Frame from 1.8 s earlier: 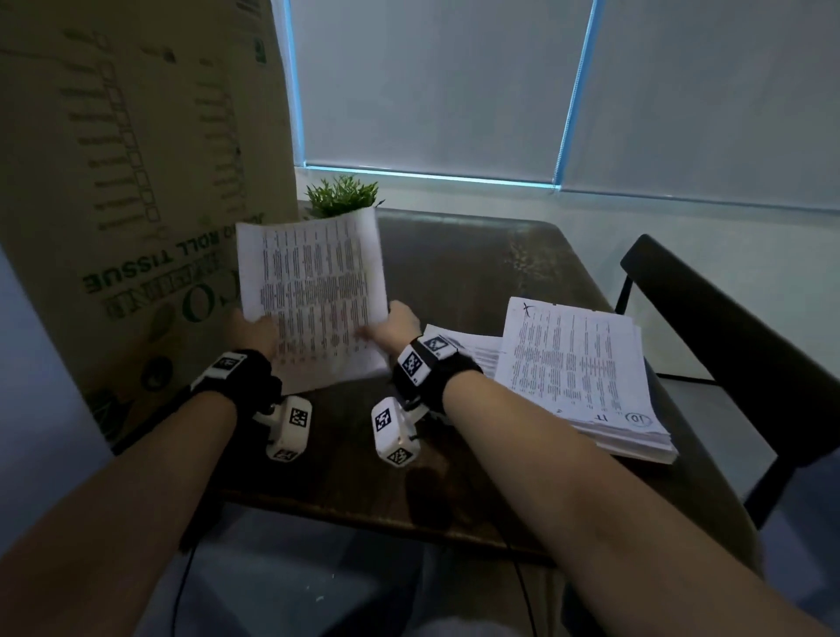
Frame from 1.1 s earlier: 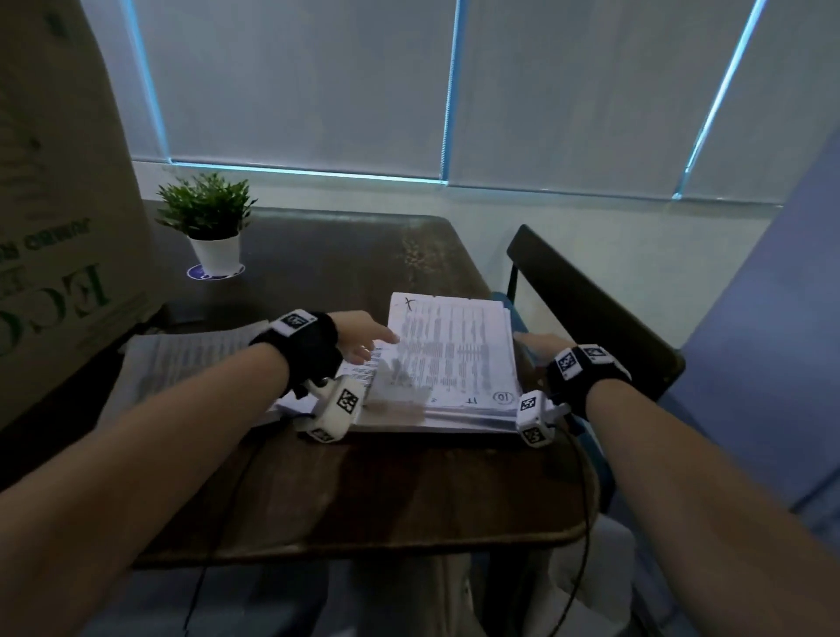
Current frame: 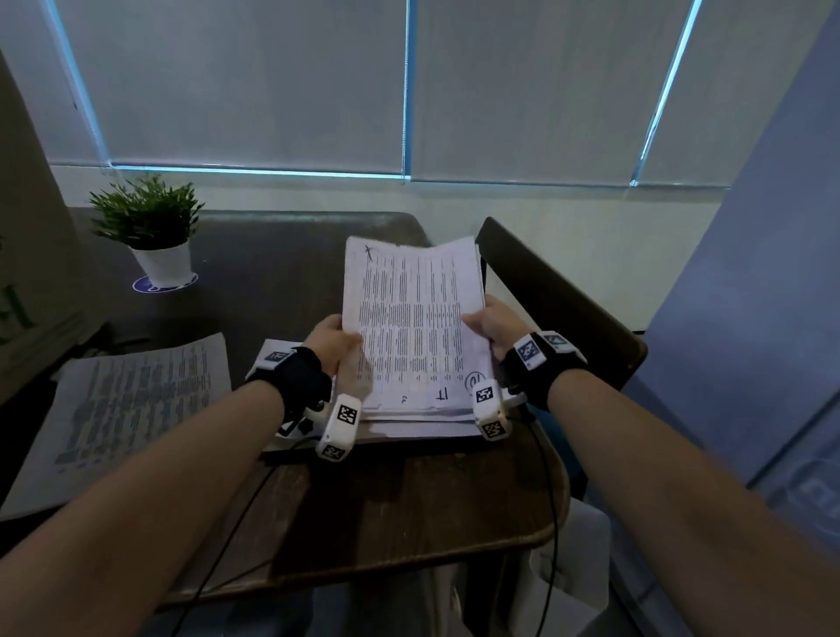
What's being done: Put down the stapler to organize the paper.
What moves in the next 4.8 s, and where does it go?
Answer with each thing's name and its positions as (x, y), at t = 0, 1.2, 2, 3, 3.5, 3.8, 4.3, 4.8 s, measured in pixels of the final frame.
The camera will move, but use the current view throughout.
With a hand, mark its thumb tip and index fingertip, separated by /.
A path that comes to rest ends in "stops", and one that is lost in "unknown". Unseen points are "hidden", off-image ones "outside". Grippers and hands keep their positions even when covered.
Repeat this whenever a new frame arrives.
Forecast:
paper stack marked with X and 10: (413, 326) (418, 283) (403, 353) (410, 351) (409, 305) (414, 291) (357, 294) (336, 284)
thick stack of printed papers: (381, 429) (381, 429) (316, 443) (320, 389) (351, 416) (356, 420) (338, 448) (338, 448)
left hand: (358, 338)/(362, 326) (354, 309)/(356, 309) (281, 426)/(269, 429) (343, 405)/(328, 404) (284, 343)/(287, 345) (308, 345)/(299, 351) (279, 231)/(281, 228) (248, 286)/(251, 275)
right hand: (457, 322)/(454, 307) (443, 314)/(449, 304) (446, 363)/(454, 355) (449, 362)/(455, 357) (457, 316)/(456, 308) (461, 305)/(464, 295) (408, 263)/(409, 257) (413, 300)/(414, 289)

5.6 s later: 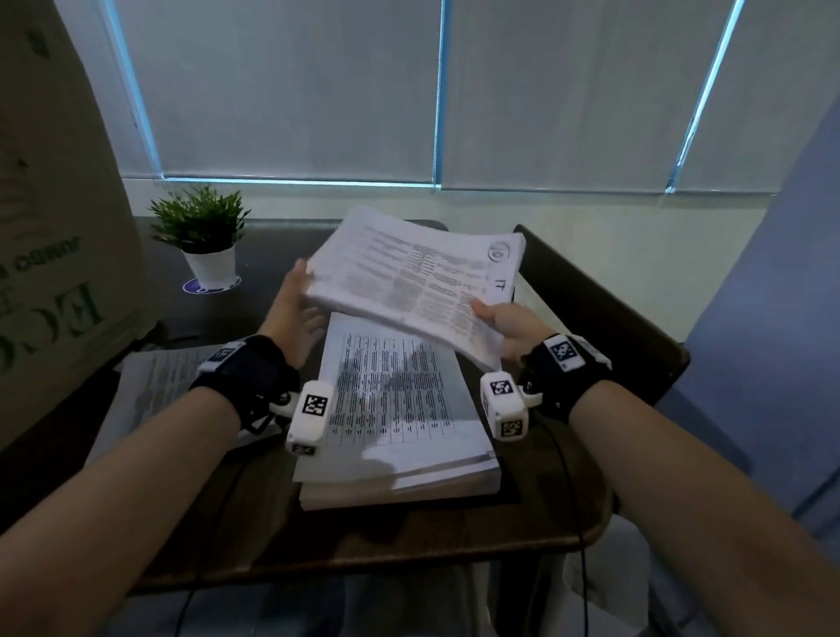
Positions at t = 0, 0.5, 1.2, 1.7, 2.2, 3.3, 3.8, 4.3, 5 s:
thin stack of printed papers: (160, 391) (160, 391) (160, 391) (160, 391) (160, 391) (181, 327) (364, 283) (406, 306) (407, 414)
paper stack marked with X and 10: (417, 276) (407, 261) (415, 295) (394, 421) (368, 441) (368, 441) (368, 441) (368, 441) hidden
left hand: (305, 261)/(330, 284) (364, 281)/(363, 267) (356, 328)/(350, 315) (327, 403)/(321, 404) (289, 354)/(281, 358) (143, 335)/(117, 317) (296, 296)/(295, 273) (331, 343)/(339, 358) (363, 414)/(329, 426)
right hand: (467, 307)/(465, 306) (471, 307)/(468, 302) (437, 325)/(439, 309) (438, 401)/(453, 401) (367, 325)/(384, 307) (222, 372)/(238, 378) (435, 310)/(430, 304) (463, 341)/(468, 356) (461, 429)/(482, 436)

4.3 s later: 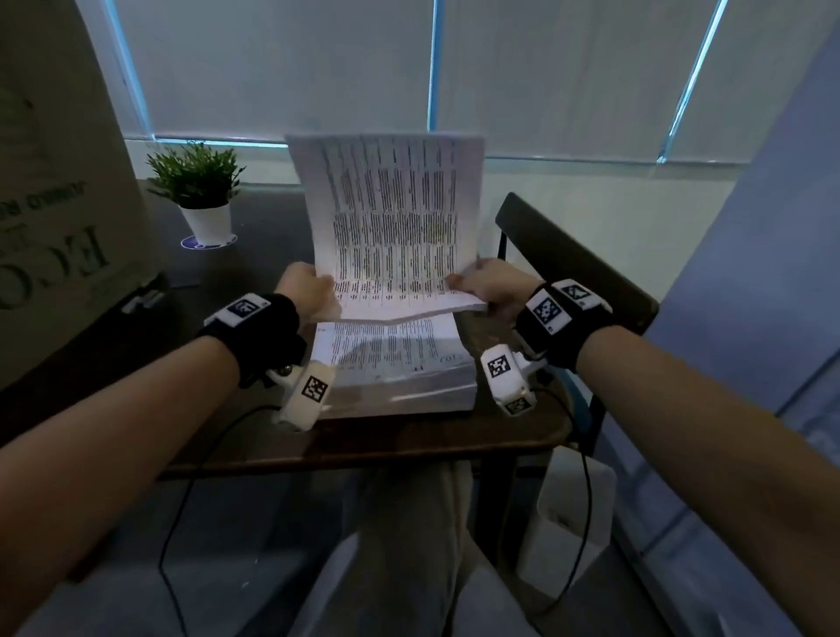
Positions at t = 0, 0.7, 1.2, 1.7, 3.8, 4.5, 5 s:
thin stack of printed papers: (391, 230) (392, 328) (390, 327) hidden hidden hidden hidden
thick stack of printed papers: (394, 397) (394, 397) (390, 368) (392, 324) (406, 216) (361, 280) (334, 317)
left hand: (326, 278)/(333, 291) (355, 343)/(324, 355) (349, 345)/(342, 344) (357, 322)/(343, 304) (349, 267)/(352, 245) unknown
right hand: (446, 276)/(451, 292) (443, 357)/(461, 363) (438, 362)/(460, 363) (439, 358)/(455, 363) (435, 256)/(442, 238) unknown

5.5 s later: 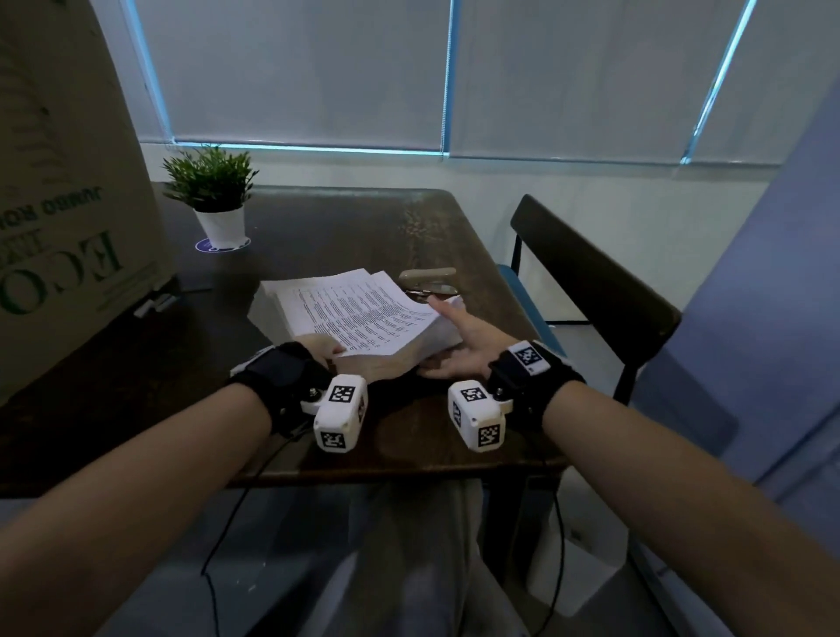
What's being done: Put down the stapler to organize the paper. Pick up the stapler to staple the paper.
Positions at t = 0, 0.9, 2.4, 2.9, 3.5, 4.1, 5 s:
thick stack of printed papers: (357, 322) (426, 320) (368, 361) stops
left hand: (341, 351)/(339, 352) (390, 293)/(388, 283) (330, 260)/(334, 255) (347, 307)/(348, 265) (341, 314)/(360, 295) (341, 313)/(359, 292) (343, 298)/(357, 281)
right hand: (419, 307)/(422, 333) (462, 236)/(442, 202) (363, 201)/(372, 228) (339, 272)/(349, 282) (321, 346)/(321, 340) (336, 385)/(333, 347) (317, 283)/(329, 296)

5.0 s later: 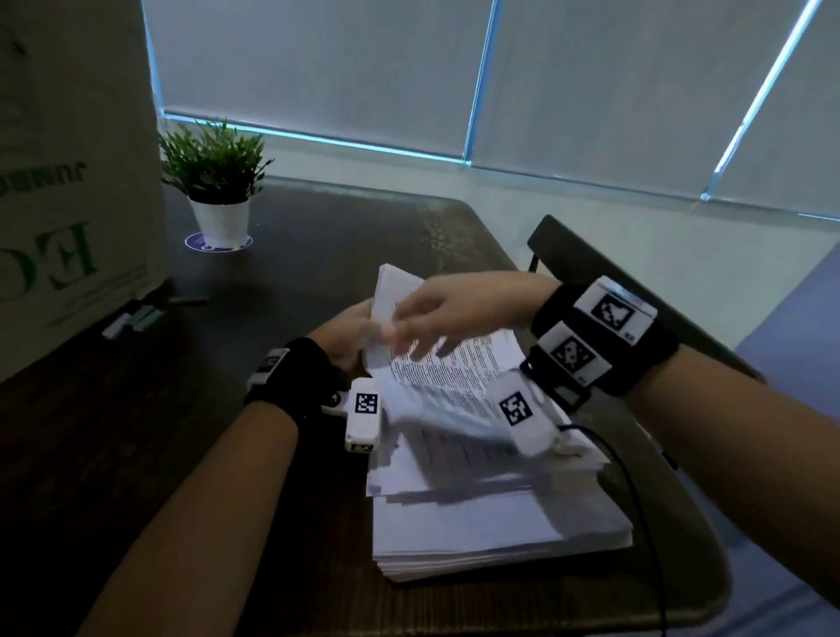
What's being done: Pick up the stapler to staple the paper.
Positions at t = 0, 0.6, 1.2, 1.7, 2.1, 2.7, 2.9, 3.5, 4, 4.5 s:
beige stapler: (497, 305) (497, 305) (497, 305) (497, 305) (497, 305) (497, 305) (489, 279) (462, 186) (418, 235) (411, 238)
set of printed sheets: (446, 368) (432, 370) (430, 372) (429, 372) (429, 371) (448, 371) (454, 372) (452, 368) (422, 375) (426, 376)
left hand: (396, 341)/(415, 320) (395, 351)/(398, 300) (391, 348)/(401, 296) (392, 350)/(398, 297) (387, 347)/(382, 268) (382, 314)/(394, 319) (382, 312)/(393, 314) (384, 311)/(396, 322) (387, 310)/(383, 334) (394, 310)/(386, 334)
right hand: (385, 333)/(391, 346) (405, 294)/(392, 279) (412, 302)/(402, 280) (414, 302)/(404, 281) (411, 299)/(406, 291) (488, 246)/(484, 234) (475, 304)/(472, 301) (439, 203)/(446, 204) (403, 232)/(395, 247) (393, 238)/(391, 259)

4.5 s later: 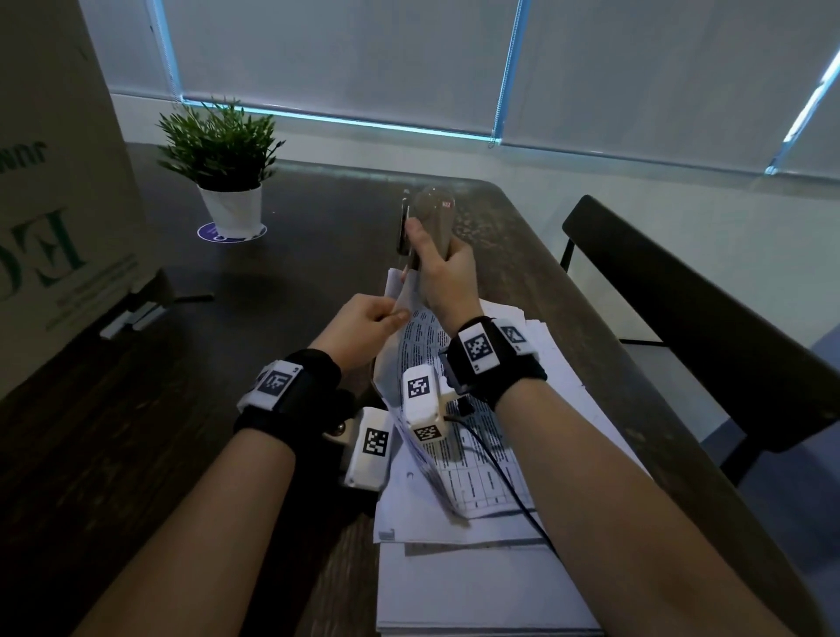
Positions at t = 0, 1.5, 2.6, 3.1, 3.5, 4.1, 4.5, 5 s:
beige stapler: (428, 226) (606, 198) (464, 295) (462, 296) (470, 281) (467, 271) (468, 272) (462, 268)
set of printed sheets: (444, 401) (433, 347) (250, 331) stops
left hand: (409, 310)/(401, 336) (351, 288)/(384, 291) (333, 283)/(327, 272) (411, 328)/(422, 306) (405, 346)/(420, 293) (396, 358)/(416, 296) (399, 360)/(397, 265) (404, 326)/(416, 297)
right hand: (409, 225)/(406, 249) (630, 166)/(580, 182) (460, 260)/(444, 294) (458, 263)/(444, 296) (456, 262)/(446, 282) (451, 260)/(428, 269) (452, 261)/(432, 272) (444, 257)/(427, 273)

